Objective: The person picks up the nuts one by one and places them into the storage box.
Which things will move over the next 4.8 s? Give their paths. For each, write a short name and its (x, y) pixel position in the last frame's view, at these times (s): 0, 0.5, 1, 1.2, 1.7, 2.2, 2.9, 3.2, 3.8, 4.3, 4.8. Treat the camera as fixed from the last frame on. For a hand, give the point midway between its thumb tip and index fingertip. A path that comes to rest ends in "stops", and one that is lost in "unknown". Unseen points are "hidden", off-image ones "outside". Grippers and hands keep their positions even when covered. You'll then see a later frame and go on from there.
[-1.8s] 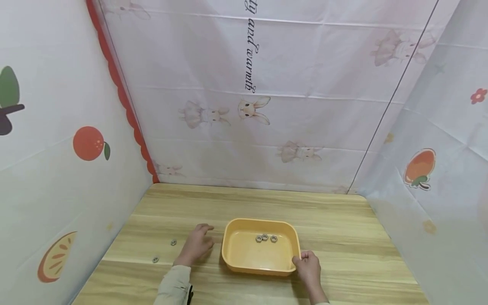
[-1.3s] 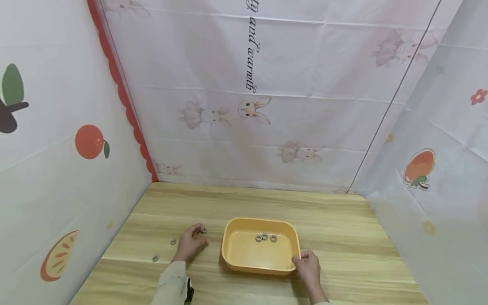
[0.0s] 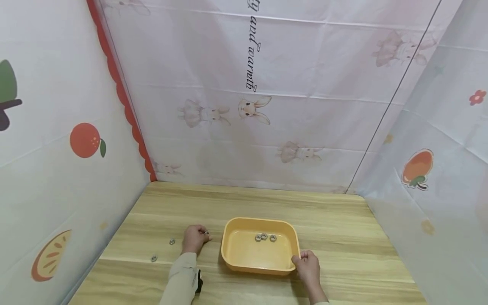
small metal nut: (206, 233) (203, 236) (206, 237) (209, 236) (217, 233) (226, 231) (241, 232) (246, 231) (249, 231) (253, 233) (251, 242)
left hand: (207, 234) (203, 237) (205, 239) (208, 237) (215, 234) (225, 232) (239, 233) (244, 233) (247, 233) (251, 234) (247, 243)

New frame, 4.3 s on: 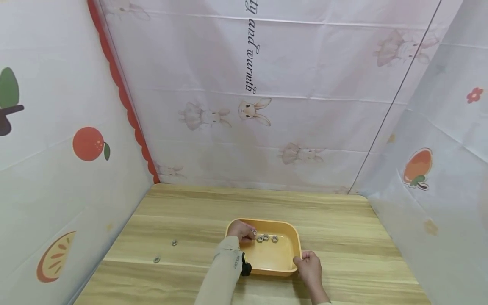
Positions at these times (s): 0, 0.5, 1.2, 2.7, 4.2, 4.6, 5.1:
small metal nut: (254, 233) (252, 241) stops
left hand: (252, 234) (248, 242) (247, 237) (228, 241) (188, 245) (186, 242) (178, 238)

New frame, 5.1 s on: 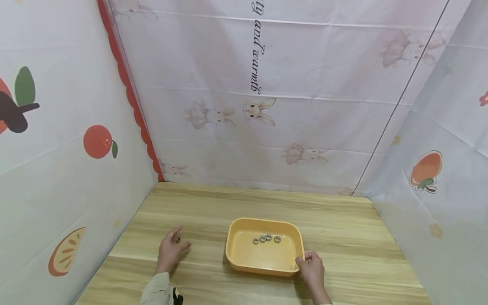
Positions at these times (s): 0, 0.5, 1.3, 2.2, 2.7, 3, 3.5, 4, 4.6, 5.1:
small metal nut: (178, 240) (178, 240) (179, 242) (185, 239) (204, 234) (214, 231) (224, 228) (236, 225) (252, 229) (259, 232)
left hand: (184, 234) (178, 237) (179, 240) (185, 239) (203, 235) (212, 233) (222, 229) (234, 226) (250, 230) (256, 234)

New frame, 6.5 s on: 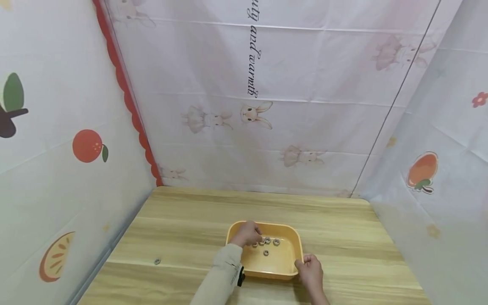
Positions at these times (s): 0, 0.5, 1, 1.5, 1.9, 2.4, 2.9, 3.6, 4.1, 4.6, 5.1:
left hand: (258, 239) (256, 240) (242, 238) (225, 237) (213, 240) (200, 242) (187, 245) (173, 252) (167, 253) (159, 255) (160, 258)

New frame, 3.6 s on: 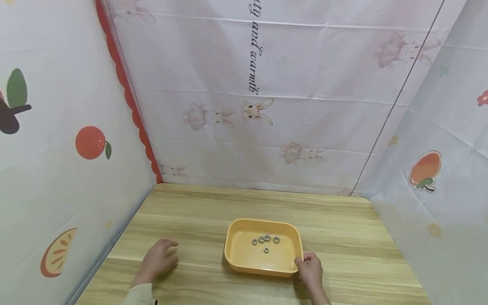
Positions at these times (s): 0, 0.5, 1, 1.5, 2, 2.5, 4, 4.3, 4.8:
small metal nut: (159, 258) (159, 258) (159, 258) (164, 258) (163, 255) (170, 249) (217, 231) (223, 229) (235, 226)
left hand: (175, 250) (169, 251) (161, 253) (162, 256) (164, 256) (171, 250) (216, 233) (221, 230) (234, 227)

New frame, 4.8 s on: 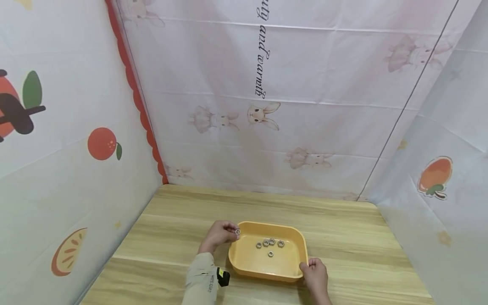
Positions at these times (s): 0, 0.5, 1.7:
small metal nut: (237, 232) (249, 235) (257, 237)
left hand: (235, 233) (247, 237) (254, 239)

